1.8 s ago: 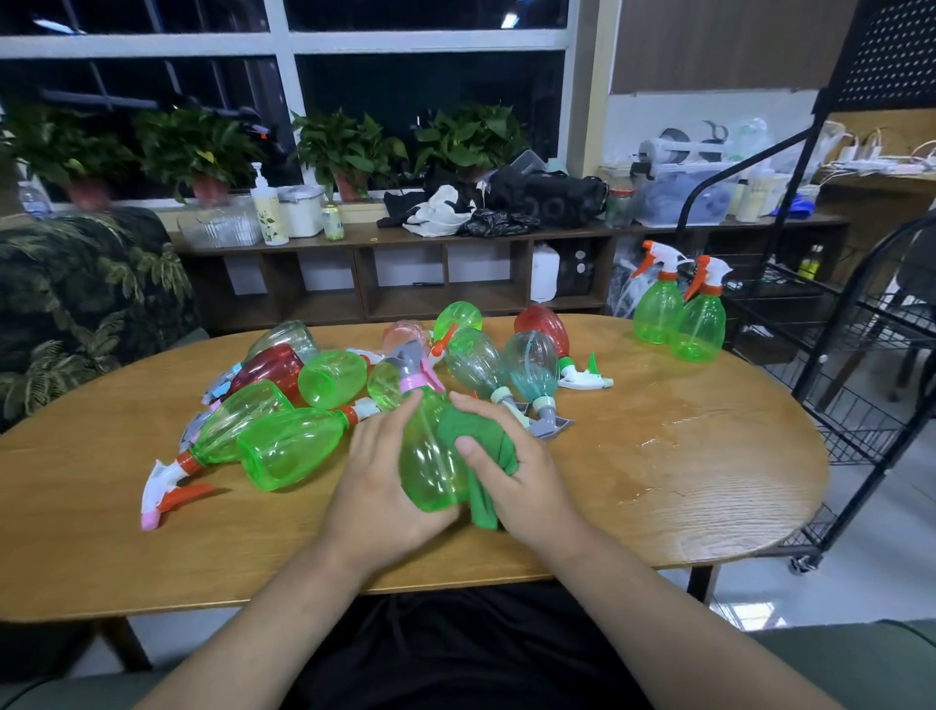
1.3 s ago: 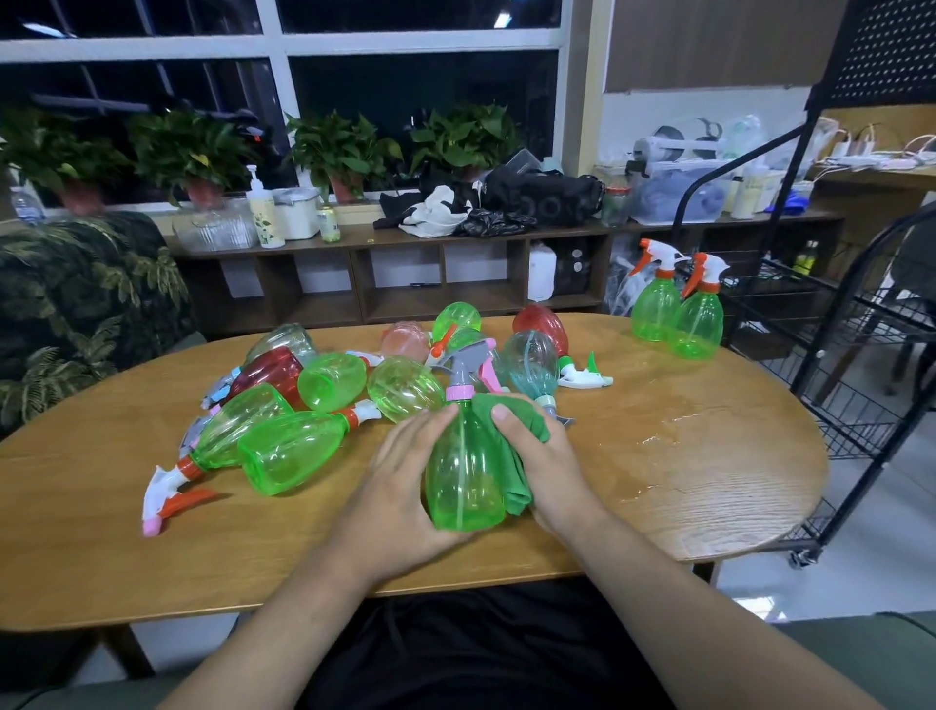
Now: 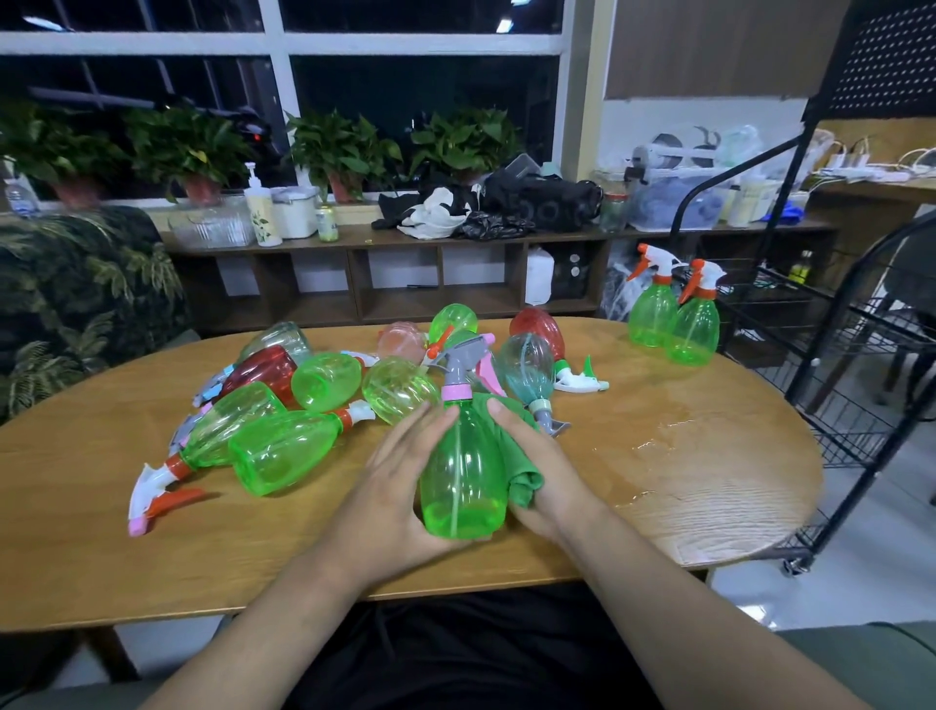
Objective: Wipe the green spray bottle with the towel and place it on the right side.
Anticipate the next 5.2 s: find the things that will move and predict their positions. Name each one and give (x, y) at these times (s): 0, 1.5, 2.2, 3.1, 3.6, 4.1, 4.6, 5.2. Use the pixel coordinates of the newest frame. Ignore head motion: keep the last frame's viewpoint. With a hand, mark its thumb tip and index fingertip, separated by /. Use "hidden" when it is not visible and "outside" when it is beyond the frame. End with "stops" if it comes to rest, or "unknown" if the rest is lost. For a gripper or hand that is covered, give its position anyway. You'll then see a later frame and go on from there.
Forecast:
green spray bottle with pink and grey head: (462, 470) (458, 466) (419, 441) (457, 471) (416, 443) (427, 408) (458, 418) (453, 423)
green towel: (512, 454) (509, 452) (474, 457) (508, 456) (485, 472) (492, 454) (519, 448) (550, 419)
left hand: (489, 537)/(454, 407) (489, 531)/(446, 402) (455, 488)/(402, 390) (486, 537)/(446, 407) (457, 487)/(401, 389) (455, 434)/(419, 360) (497, 447)/(452, 401) (486, 446)/(463, 388)
right hand: (485, 403)/(461, 401) (485, 407)/(461, 404) (457, 439)/(451, 402) (489, 411)/(463, 410) (468, 425)/(448, 431) (487, 415)/(477, 406) (515, 401)/(473, 401) (555, 392)/(523, 379)

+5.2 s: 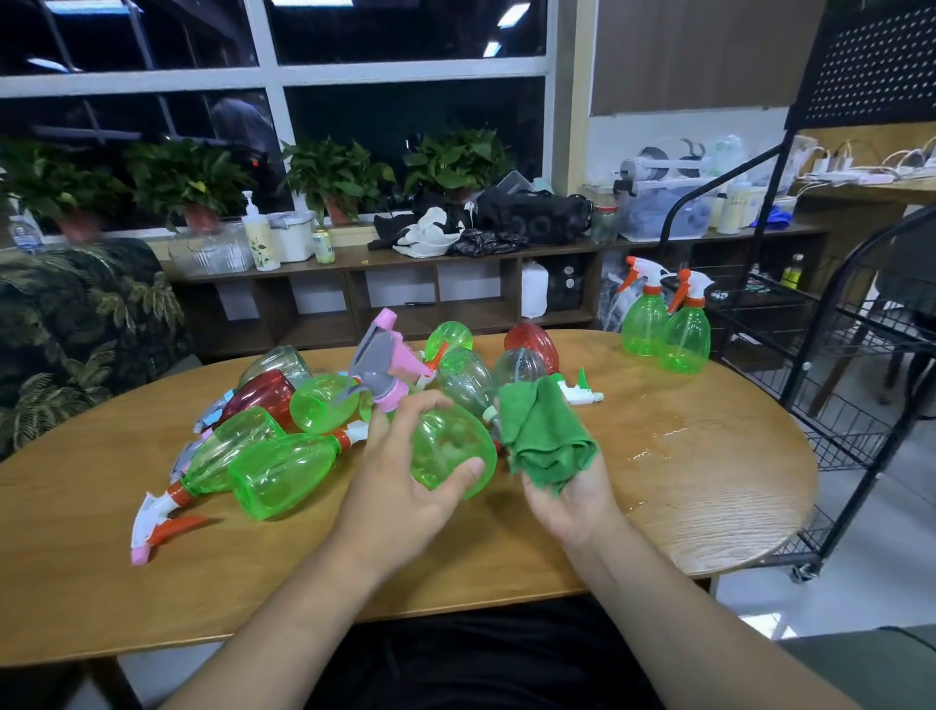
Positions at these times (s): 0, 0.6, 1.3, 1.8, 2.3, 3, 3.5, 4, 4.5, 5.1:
green spray bottle with pink and grey head: (445, 442) (434, 451) (421, 473) (414, 465) (399, 458) (418, 452) (417, 460) (421, 461) (426, 476) (423, 472)
green towel: (543, 433) (497, 471) (448, 379) (459, 392) (462, 430) (496, 454) (494, 458) (483, 453) (439, 404) (464, 384)
left hand: (478, 463)/(454, 408) (466, 455)/(416, 381) (439, 470)/(419, 408) (420, 455)/(404, 397) (402, 447)/(384, 394) (401, 444)/(399, 409) (424, 455)/(405, 420) (432, 446)/(395, 392) (435, 453)/(405, 403) (423, 457)/(396, 400)
right hand: (547, 407)/(515, 395) (475, 448)/(474, 415) (459, 400)/(428, 350) (471, 418)/(442, 369) (457, 427)/(435, 383) (491, 441)/(490, 403) (487, 443)/(488, 406) (472, 437)/(478, 397) (475, 436)/(419, 397) (476, 394)/(437, 371)

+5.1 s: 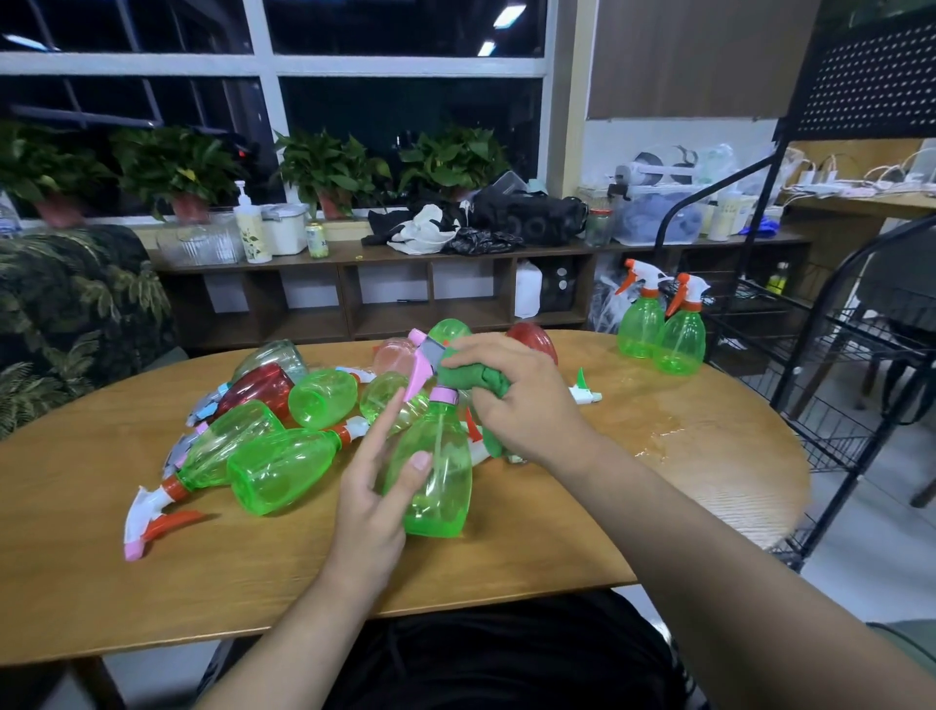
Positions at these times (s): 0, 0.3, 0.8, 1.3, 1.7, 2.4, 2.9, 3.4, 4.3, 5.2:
green spray bottle with pink and grey head: (434, 468) (442, 470) (430, 457) (576, 407) (703, 382) (712, 362) stops
green towel: (474, 381) (486, 360) (520, 416) (636, 423) (771, 408) (789, 407) (651, 408) (520, 452) (513, 460) (515, 449)
yellow-green spray bottle with white and orange head: (385, 398) (385, 398) (385, 398) (385, 398) (385, 398) (385, 398) (385, 398) (385, 398) (409, 419) (460, 400)
left hand: (433, 453)/(405, 396) (438, 459)/(423, 397) (424, 447)/(396, 390) (590, 404)/(569, 379) (715, 389)/(684, 356) (725, 378)/(686, 341) (609, 356)/(593, 355) (390, 414)/(415, 380) (383, 440)/(430, 391) (489, 436)/(451, 391)
right hand: (486, 392)/(447, 367) (488, 350)/(456, 307) (527, 399)/(500, 362) (636, 414)/(620, 366) (771, 401)/(763, 359) (797, 399)/(798, 362) (654, 395)/(653, 359) (522, 448)/(518, 403) (512, 455)/(504, 406) (505, 431)/(507, 391)

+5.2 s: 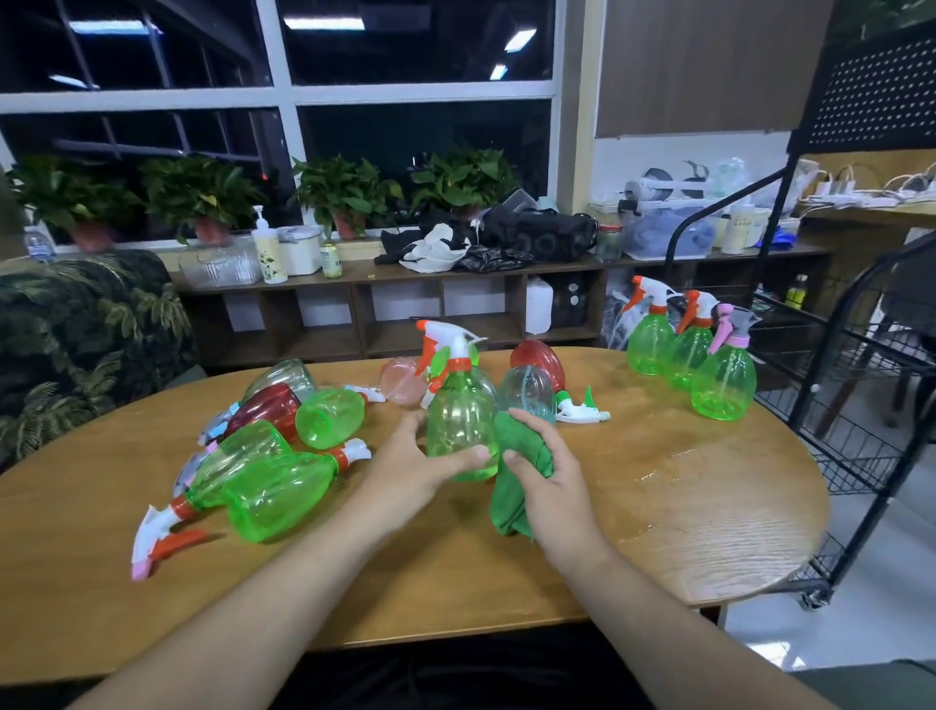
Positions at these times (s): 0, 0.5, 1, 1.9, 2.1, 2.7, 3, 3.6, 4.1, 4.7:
green towel: (516, 471) (512, 483) (506, 487) (469, 475) (459, 480) (477, 472) (496, 470) (517, 475) (519, 472) (490, 472)
yellow-green spray bottle with white and orange head: (462, 422) (447, 448) (442, 468) (420, 454) (402, 448) (435, 464) (452, 482) (459, 477) (469, 489) (449, 480)
left hand: (489, 459)/(454, 412) (473, 509)/(427, 409) (472, 526)/(431, 419) (448, 501)/(398, 409) (444, 490)/(381, 403) (455, 513)/(420, 417) (475, 528)/(446, 431) (482, 543)/(442, 423) (486, 550)/(453, 430) (476, 531)/(441, 429)
right hand: (507, 453)/(508, 412) (498, 467)/(496, 429) (496, 468)/(498, 438) (476, 483)/(447, 449) (468, 486)/(439, 462) (484, 476)/(459, 440) (489, 459)/(476, 424) (497, 440)/(484, 430) (502, 442)/(490, 419) (484, 463)/(470, 431)

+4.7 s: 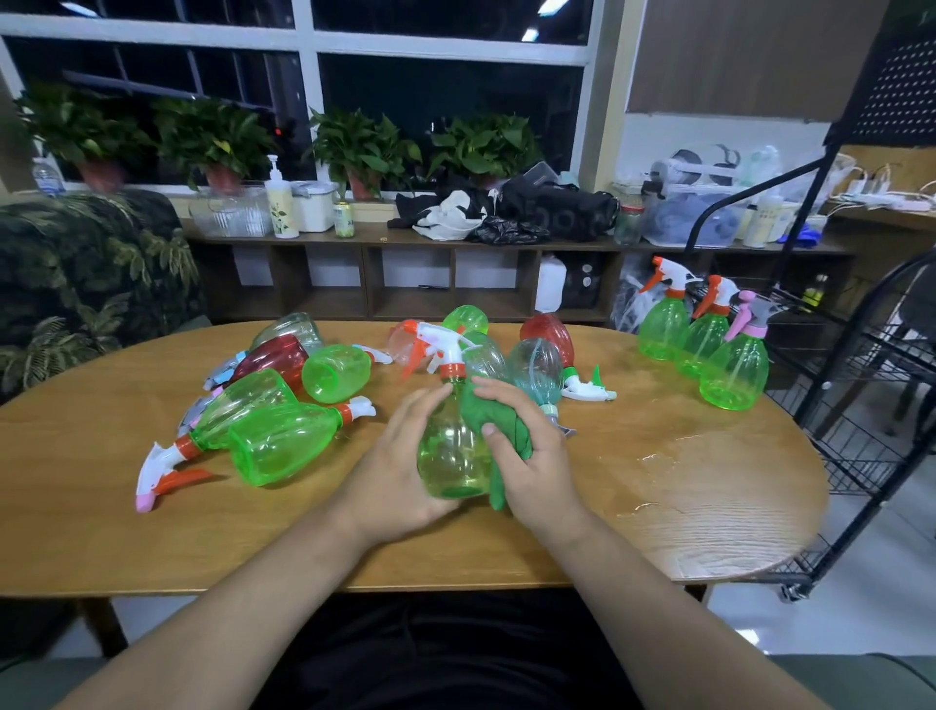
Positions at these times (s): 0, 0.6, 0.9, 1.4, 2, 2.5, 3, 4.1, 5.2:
green towel: (496, 435) (498, 417) (475, 444) (480, 451) (490, 407) (479, 453) (488, 423) (490, 443) (499, 410)
yellow-green spray bottle with white and orange head: (453, 439) (454, 432) (426, 416) (425, 414) (448, 431) (421, 408) (438, 424) (423, 411) (457, 435)
left hand: (476, 491)/(450, 389) (479, 486)/(447, 380) (467, 464)/(417, 367) (464, 462)/(415, 367) (481, 485)/(439, 377) (462, 452)/(404, 361) (478, 479)/(430, 374) (467, 457)/(410, 362) (481, 488)/(449, 378)
right hand: (490, 425)/(479, 393) (482, 399)/(472, 375) (469, 438)/(454, 406) (473, 432)/(460, 398) (473, 373)/(459, 363) (474, 431)/(467, 394) (480, 385)/(466, 367) (503, 458)/(463, 419) (500, 406)/(475, 369)

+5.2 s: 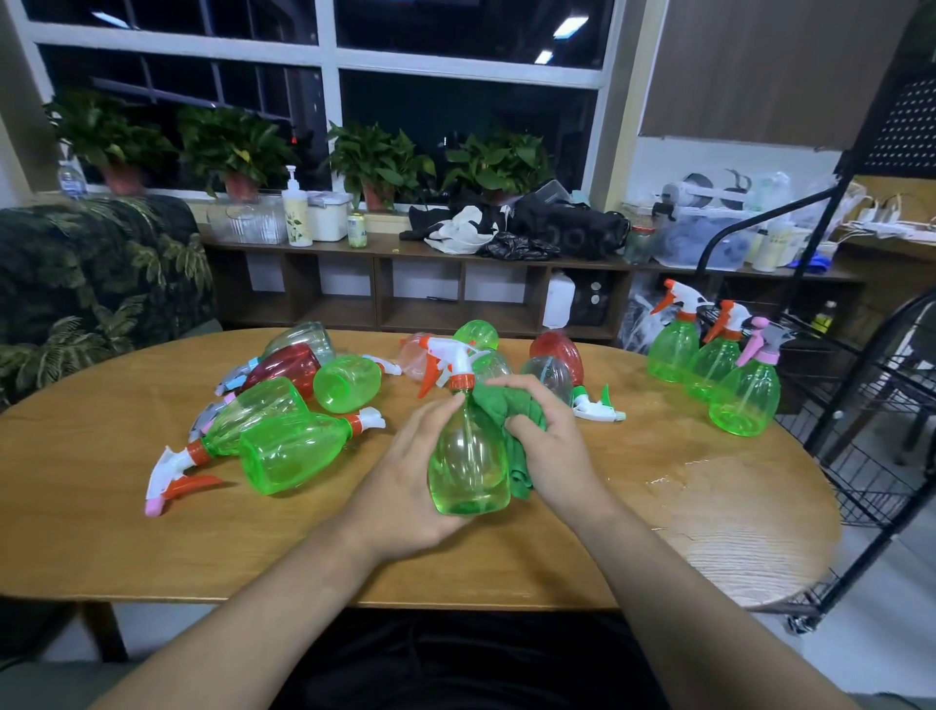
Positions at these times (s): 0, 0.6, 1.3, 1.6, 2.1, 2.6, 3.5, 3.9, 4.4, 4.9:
green towel: (510, 429) (486, 462) (514, 422) (507, 427) (479, 465) (492, 433) (496, 460) (487, 466) (510, 438) (523, 443)
yellow-green spray bottle with white and orange head: (468, 452) (437, 431) (465, 443) (466, 447) (436, 433) (449, 445) (450, 440) (439, 434) (467, 460) (475, 459)
left hand: (490, 507)/(462, 395) (476, 480)/(425, 383) (489, 508)/(454, 392) (493, 505)/(455, 394) (477, 480)/(428, 385) (486, 499)/(446, 394) (474, 488)/(438, 387) (473, 480)/(427, 381) (500, 518)/(465, 403) (500, 520)/(474, 401)
right hand: (511, 425)/(488, 387) (501, 477)/(466, 440) (503, 405)/(476, 379) (507, 418)/(484, 385) (494, 481)/(461, 446) (489, 409)/(465, 383) (499, 460)/(478, 420) (497, 477)/(473, 433) (499, 420)/(492, 394) (511, 418)/(508, 400)

